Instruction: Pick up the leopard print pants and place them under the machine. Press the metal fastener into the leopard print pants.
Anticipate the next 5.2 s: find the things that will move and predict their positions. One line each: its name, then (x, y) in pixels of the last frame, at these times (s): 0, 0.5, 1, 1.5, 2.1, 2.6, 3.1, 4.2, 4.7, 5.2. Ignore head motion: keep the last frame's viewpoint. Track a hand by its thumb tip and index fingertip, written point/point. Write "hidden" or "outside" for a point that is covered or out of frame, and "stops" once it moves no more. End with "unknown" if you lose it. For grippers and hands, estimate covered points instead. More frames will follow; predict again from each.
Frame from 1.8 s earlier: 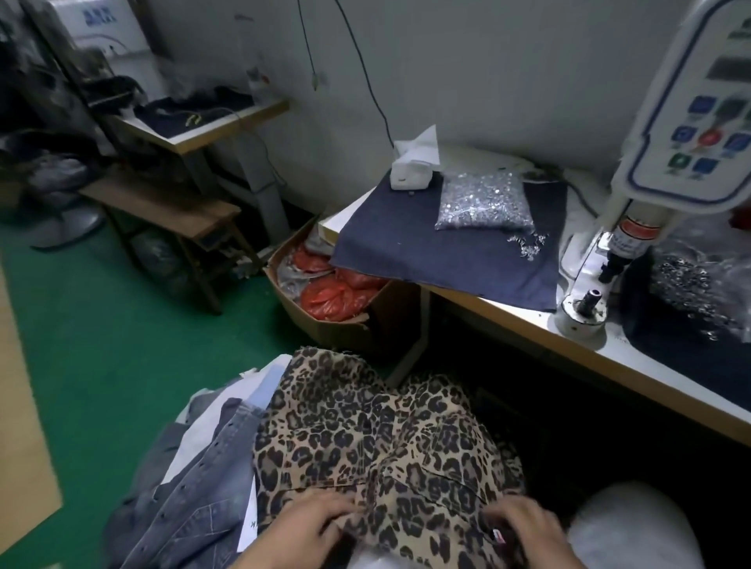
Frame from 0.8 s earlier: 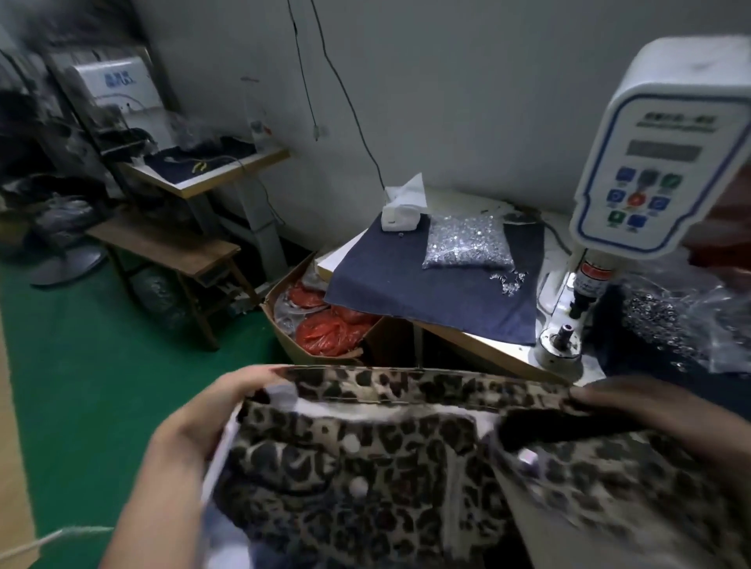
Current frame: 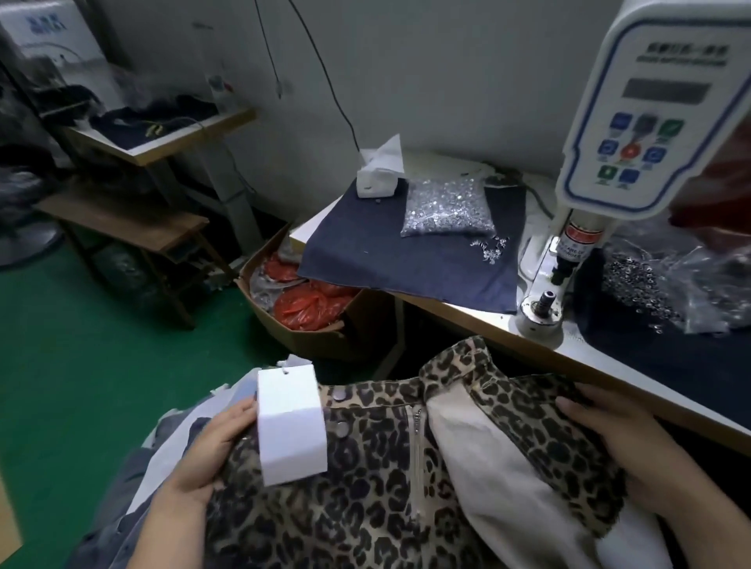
leopard print pants: (405, 469) (392, 485) (382, 493) (410, 500) (456, 478) (460, 418) (461, 408) (507, 412) (471, 350) (471, 350)
left hand: (262, 403)/(278, 393) (297, 398)/(305, 392) (305, 399)/(306, 381) (421, 436)/(371, 427) (421, 416)/(421, 424) (369, 363)/(362, 328) (371, 342)/(355, 322) (480, 329)/(484, 341) (476, 236)/(468, 258) (485, 250)/(485, 254)
right hand: (554, 402)/(545, 397) (503, 451)/(510, 398) (454, 475)/(480, 440) (453, 446)/(433, 432) (514, 421)/(502, 400) (591, 352)/(613, 309) (620, 352)/(614, 333) (591, 343)/(579, 351) (634, 300)/(637, 299) (637, 304)/(645, 306)

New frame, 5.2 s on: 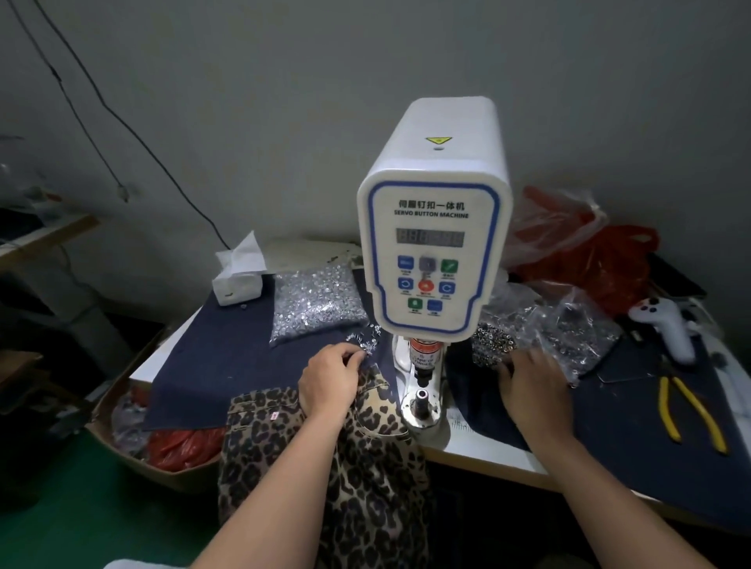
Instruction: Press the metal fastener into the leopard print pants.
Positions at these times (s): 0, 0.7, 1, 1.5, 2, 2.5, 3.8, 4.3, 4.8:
small metal fastener: hidden (503, 357) (475, 372) (436, 390) (436, 389) (421, 398) hidden hidden hidden
small metal fastener cap: hidden (348, 353) (354, 369) (372, 388) (383, 392) (389, 393) (418, 385) stops
left hand: (358, 346)/(360, 349) (351, 352)/(352, 352) (352, 371)/(354, 367) (372, 390)/(372, 389) (380, 396)/(381, 393) (388, 397)/(389, 395) (418, 387)/(421, 390) stops
right hand: (504, 371)/(512, 371) (505, 362)/(505, 362) (482, 374)/(478, 367) (438, 388)/(435, 387) (430, 388)/(434, 396) (423, 389)/(420, 395) (501, 379)/(483, 378) (506, 378)/(487, 382) (505, 379)/(485, 384)

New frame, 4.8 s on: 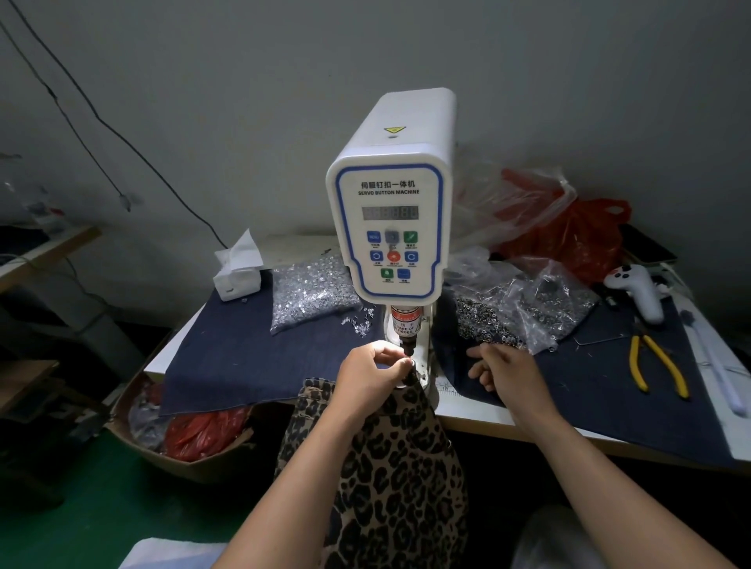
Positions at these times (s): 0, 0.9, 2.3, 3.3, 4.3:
leopard print pants: (385, 481) (356, 506) (391, 501) (412, 488) (431, 457)
left hand: (410, 358)/(407, 360) (333, 354)/(341, 385) (362, 430)/(370, 433) (381, 372)/(379, 413) (393, 344)/(370, 372)
right hand: (486, 345)/(468, 352) (392, 472)/(400, 475) (416, 422)/(412, 426) (448, 405)/(433, 409) (454, 347)/(459, 376)

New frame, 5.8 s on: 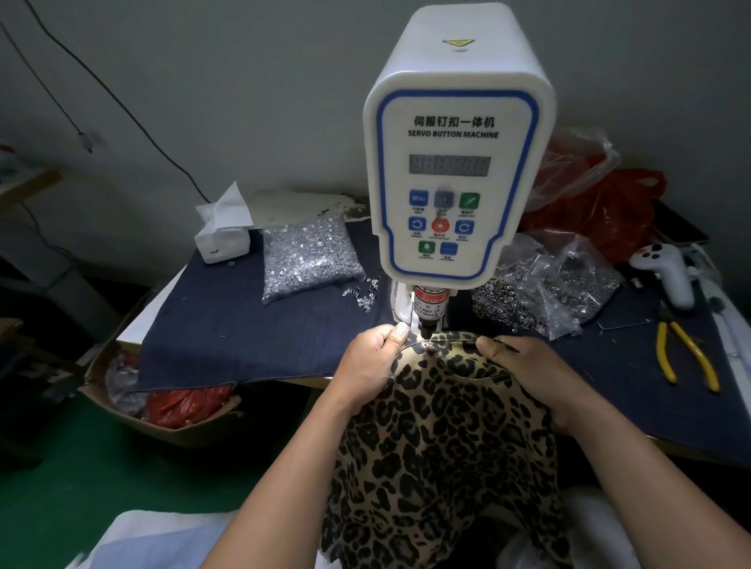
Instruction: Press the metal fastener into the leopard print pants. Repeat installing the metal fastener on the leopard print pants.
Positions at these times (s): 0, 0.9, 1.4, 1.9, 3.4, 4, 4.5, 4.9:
leopard print pants: (440, 446) (437, 495) (440, 500) (463, 493) (496, 485) (444, 481) (410, 476) (428, 493)
left hand: (404, 321)/(396, 353) (406, 466)/(408, 448) (400, 426)/(393, 415) (398, 417)/(419, 406) (434, 433)/(428, 409) (396, 389)/(398, 365) (357, 376)/(362, 352) (402, 390)/(402, 370)
right hand: (479, 333)/(482, 366) (474, 423)/(473, 433) (512, 445)/(501, 449) (546, 443)/(514, 458) (564, 386)/(605, 414) (481, 369)/(472, 343) (500, 396)/(457, 371) (457, 405)/(457, 398)

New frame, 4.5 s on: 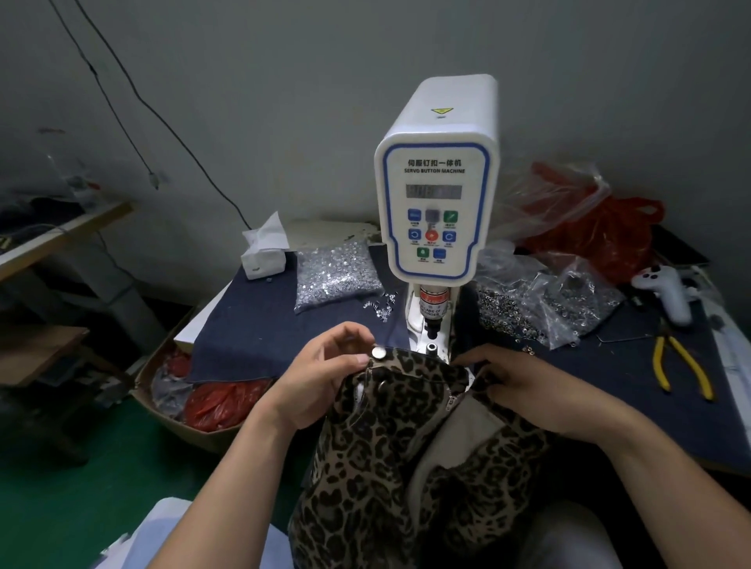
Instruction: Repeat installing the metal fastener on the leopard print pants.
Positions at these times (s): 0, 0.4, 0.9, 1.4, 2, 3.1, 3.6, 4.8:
leopard print pants: (417, 463) (432, 477) (436, 487) (427, 460) (427, 436) (391, 400) stops
left hand: (370, 360)/(375, 342) (405, 372)/(405, 355) (427, 419)/(404, 428) (394, 365)/(408, 366) (403, 380)/(416, 375) (373, 310)/(377, 308) (370, 313)/(364, 306) (400, 342)/(399, 337)
right hand: (493, 387)/(455, 362) (452, 387)/(454, 384) (444, 383)/(436, 395) (465, 378)/(460, 397) (451, 383)/(454, 385) (502, 324)/(509, 323) (502, 330)/(512, 331) (434, 340)/(452, 343)

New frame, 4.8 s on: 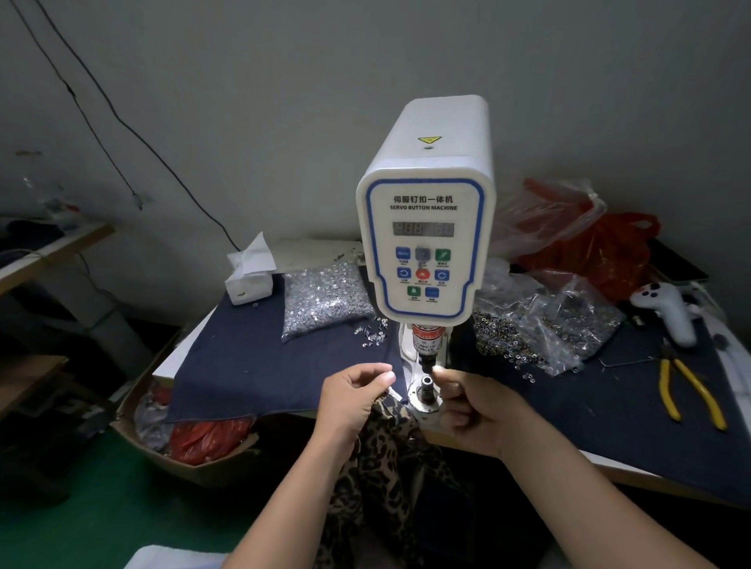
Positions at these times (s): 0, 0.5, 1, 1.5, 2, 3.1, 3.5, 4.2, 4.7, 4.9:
leopard print pants: (381, 481) (381, 481) (381, 481) (381, 481) (381, 481) (435, 500) (454, 514) (466, 494) (444, 475) (435, 466)
small metal fastener cap: (391, 371) (407, 377) (420, 372) (426, 375) (425, 376) hidden hidden hidden hidden hidden
left hand: (393, 376)/(392, 370) (409, 381)/(408, 379) (424, 373)/(426, 373) (426, 377)/(423, 381) (429, 376)/(429, 378) (400, 366)/(403, 358) (398, 398)/(414, 390) (413, 446)/(408, 427) (392, 440)/(415, 415) (402, 378)/(415, 388)
right hand: (429, 373)/(449, 378) (426, 370)/(430, 374) (463, 368)/(446, 377) (486, 377)/(467, 386) (491, 379)/(471, 386) (444, 402)/(450, 430) (453, 404)/(450, 432) (455, 374)/(444, 396) (439, 371)/(445, 396) (436, 365)/(448, 398)

